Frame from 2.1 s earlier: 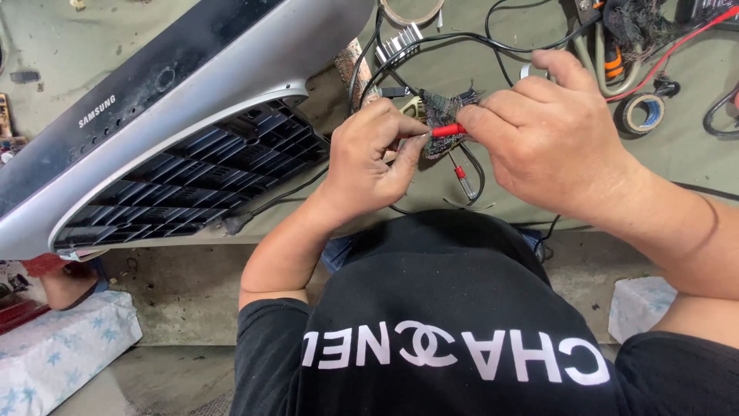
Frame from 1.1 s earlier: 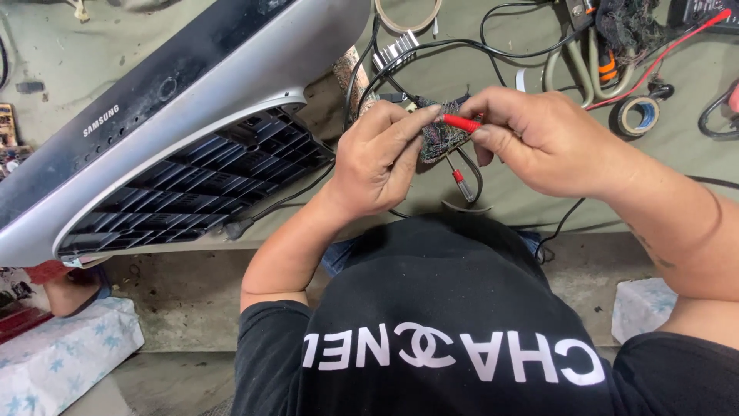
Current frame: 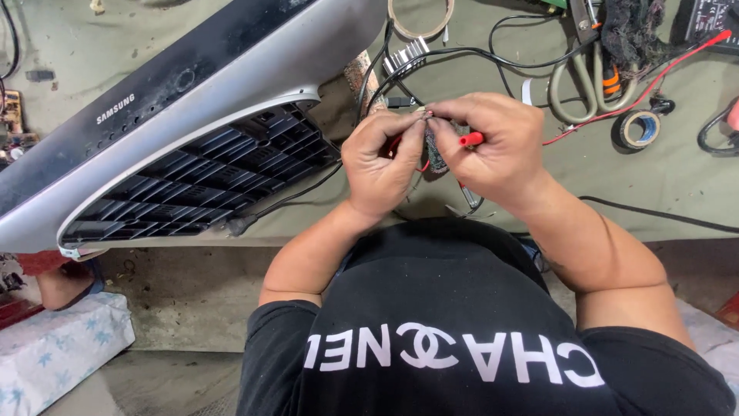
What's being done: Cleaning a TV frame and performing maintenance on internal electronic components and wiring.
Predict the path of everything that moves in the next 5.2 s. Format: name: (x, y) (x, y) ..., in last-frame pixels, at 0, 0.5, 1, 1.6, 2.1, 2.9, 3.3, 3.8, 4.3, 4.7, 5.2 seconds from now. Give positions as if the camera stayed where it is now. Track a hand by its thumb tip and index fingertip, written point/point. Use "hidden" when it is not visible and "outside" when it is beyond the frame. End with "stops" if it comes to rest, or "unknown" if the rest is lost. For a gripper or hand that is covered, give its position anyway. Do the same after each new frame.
red test probe: (475, 139) (467, 146) (495, 63) (457, 90) stops
red test lead wire: (396, 144) (402, 142) (417, 174) (422, 163) (401, 142) (408, 173) stops
large scissors with gray-green handles: (584, 64) (584, 64) (584, 64) (584, 64) (594, 49) (473, 115) (478, 108) (485, 105) (488, 112) (491, 110) (512, 121)
left hand: (423, 122)/(423, 116) (429, 125)/(431, 123) (414, 129)/(423, 121) (423, 110)/(424, 100) (400, 100)/(406, 83) (395, 107)/(401, 98) (400, 110)/(403, 111) (402, 113)/(407, 104) (406, 111)/(413, 100) (407, 110)/(414, 100) (414, 112)/(421, 105)
right hand: (432, 115)/(428, 115) (439, 110)/(441, 119) (478, 76)/(487, 61) (579, 83)/(604, 63) (609, 105)/(635, 85) (486, 150)/(513, 82) (494, 116)/(520, 71) (485, 118)/(527, 86) (474, 171)/(515, 88) (488, 161)/(539, 106) (501, 147)/(528, 128)

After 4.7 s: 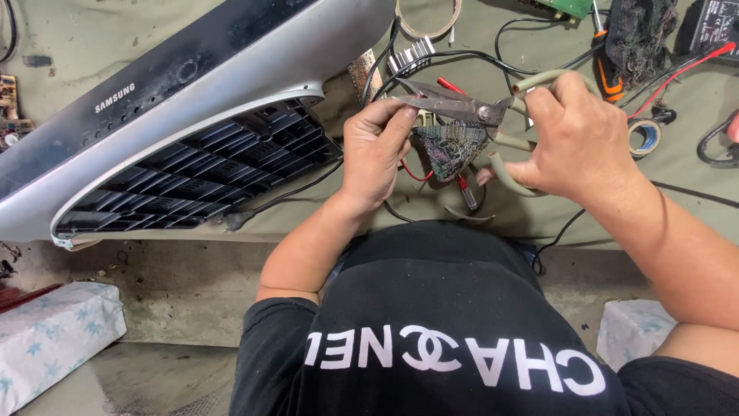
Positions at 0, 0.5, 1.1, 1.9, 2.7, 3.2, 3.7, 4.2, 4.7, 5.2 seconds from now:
red test probe: (454, 89) (454, 89) (454, 89) (454, 89) (454, 89) (454, 89) (454, 89) (460, 95) (460, 139) (452, 143)
red test lead wire: (408, 169) (410, 170) (403, 137) (416, 141) (412, 140) (448, 138) (413, 163) (425, 172) (420, 170) (394, 165)
large scissors with gray-green handles: (499, 113) (517, 124) (597, 32) (603, 55) stops
left hand: (412, 109)/(420, 100) (420, 112)/(427, 105) (432, 124)/(434, 115) (441, 134)/(445, 130) (437, 129)/(441, 128) (452, 139)/(451, 132) (452, 140)/(452, 139) (431, 135)/(432, 128) (423, 140)/(427, 137) (421, 142)/(422, 143)
right hand: (491, 164)/(544, 110) (505, 150)/(532, 132) (598, 40)/(635, 18) (455, 125)/(453, 120) (449, 136)/(456, 120) (468, 125)/(461, 132) (457, 131)/(458, 133) (462, 106)/(465, 90) (477, 132)/(468, 130) (479, 133)/(467, 133)

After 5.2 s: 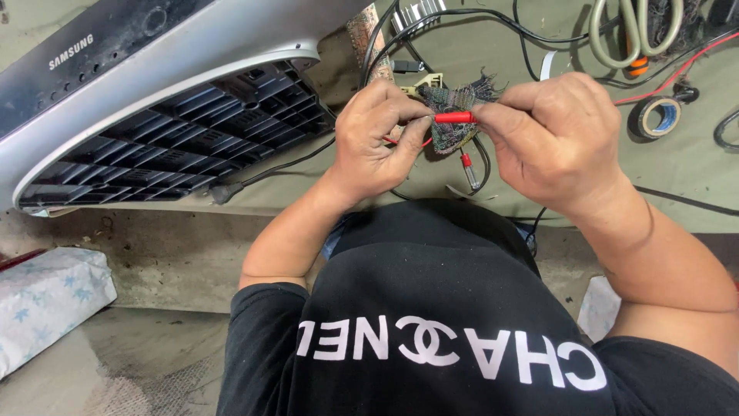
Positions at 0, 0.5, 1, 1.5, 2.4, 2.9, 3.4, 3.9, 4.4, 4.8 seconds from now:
red test probe: (462, 117) (463, 113) (473, 111) (479, 115) (477, 129) (477, 109) (484, 121) (514, 132) (505, 130) (487, 149)
red test lead wire: (394, 140) (400, 140) (433, 133) (434, 130) (434, 136) (434, 139) (441, 135) (438, 138) (410, 131) (426, 162)
left hand: (426, 114)/(427, 115) (425, 116)/(426, 116) (436, 119)/(437, 108) (433, 121)/(443, 107) (440, 139)/(447, 126) (436, 109)/(446, 97) (438, 115)/(441, 109) (438, 112)/(435, 106) (442, 108)/(439, 107) (444, 112)/(444, 127)
right hand: (493, 107)/(479, 106) (511, 96)/(476, 99) (488, 94)/(492, 96) (490, 98)/(492, 95) (489, 123)/(491, 119) (489, 107)/(497, 103) (496, 106)/(501, 100) (452, 113)/(452, 109) (460, 99)/(453, 97) (457, 99)/(461, 104)

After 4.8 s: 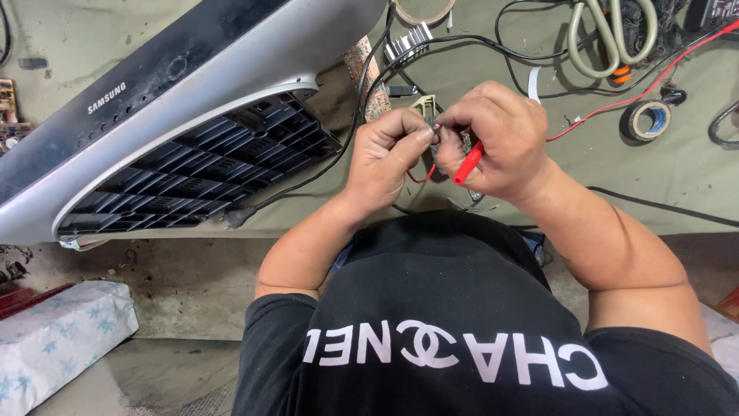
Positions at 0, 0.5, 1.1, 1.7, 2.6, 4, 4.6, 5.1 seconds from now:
red test probe: (470, 162) (649, 16) (466, 94) stops
red test lead wire: (417, 178) (416, 197) (404, 176) (399, 171) (396, 159) (403, 159) (395, 117) (395, 119)
large scissors with gray-green handles: (610, 25) (610, 25) (610, 25) (613, 20) (457, 113) (541, 81) (470, 145) (463, 157)
left hand: (430, 131)/(431, 145) (417, 161)/(411, 177) (410, 117)/(423, 106) (396, 102)/(408, 98) (398, 110)/(408, 115) (399, 115)/(411, 106) (419, 114)/(410, 93) (414, 111)/(412, 109)
right hand: (440, 120)/(444, 124) (603, 13)/(607, 14) (540, 49)/(560, 20) (616, 48)/(630, 37) (473, 153)/(517, 85) (518, 128)/(526, 103) (464, 193)/(477, 167) (470, 226)/(463, 161)

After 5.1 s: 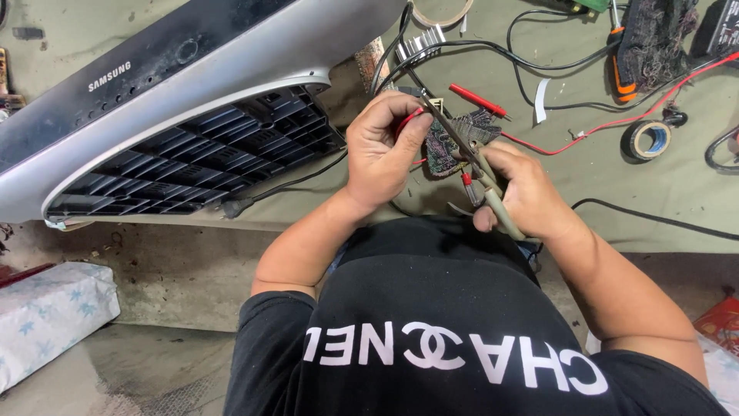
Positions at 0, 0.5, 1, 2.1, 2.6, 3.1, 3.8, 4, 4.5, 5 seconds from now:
red test lead wire: (408, 120) (411, 163) (419, 161) (408, 163) (401, 156) (414, 131) (430, 136) (436, 138) (435, 130) (414, 146)
large scissors with gray-green handles: (476, 164) (573, 50) (585, 23) (571, 28) stops
left hand: (428, 113)/(426, 111) (420, 110)/(424, 110) (436, 110)/(440, 110) (408, 125)/(420, 124) (399, 131)/(433, 111) (405, 128)/(411, 128) (425, 140)/(428, 129) (426, 141)/(432, 133) (425, 140)/(432, 126) (437, 144)/(434, 137)
right hand: (473, 232)/(469, 166) (550, 88)/(589, 64) (569, 44)/(595, 19) (535, 115)/(531, 119) (465, 155)/(482, 159) (440, 143)/(430, 137) (436, 132)/(437, 130) (449, 126)/(449, 129) (442, 128)/(448, 128) (450, 120)/(453, 124)

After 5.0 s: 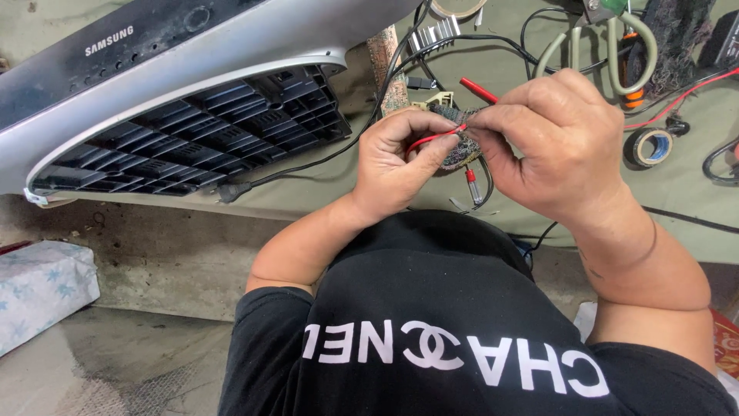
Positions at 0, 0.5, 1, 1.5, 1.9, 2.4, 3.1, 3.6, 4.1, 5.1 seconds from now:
red test probe: (480, 91) (480, 91) (480, 91) (480, 91) (478, 90) (448, 122) (447, 129) (463, 130) (465, 131) (479, 131)
red test lead wire: (431, 138) (436, 145) (420, 137) (419, 153) (412, 142) (415, 140) (418, 134) (432, 135) stops
left hand: (454, 137)/(451, 130) (459, 147)/(457, 141) (446, 135)/(449, 132) (427, 121)/(432, 118) (411, 116)/(413, 112) (412, 126)/(414, 125) (415, 128)/(416, 129) (422, 135)/(431, 123) (428, 132)/(428, 132) (432, 132)/(436, 119)
right hand: (472, 113)/(474, 117) (468, 132)/(469, 95) (455, 139)/(467, 125) (483, 109)/(506, 67) (485, 99)/(487, 89) (463, 117)/(459, 114) (466, 120)/(460, 118) (480, 122)/(473, 118) (481, 121)/(481, 114) (483, 127)/(488, 112)

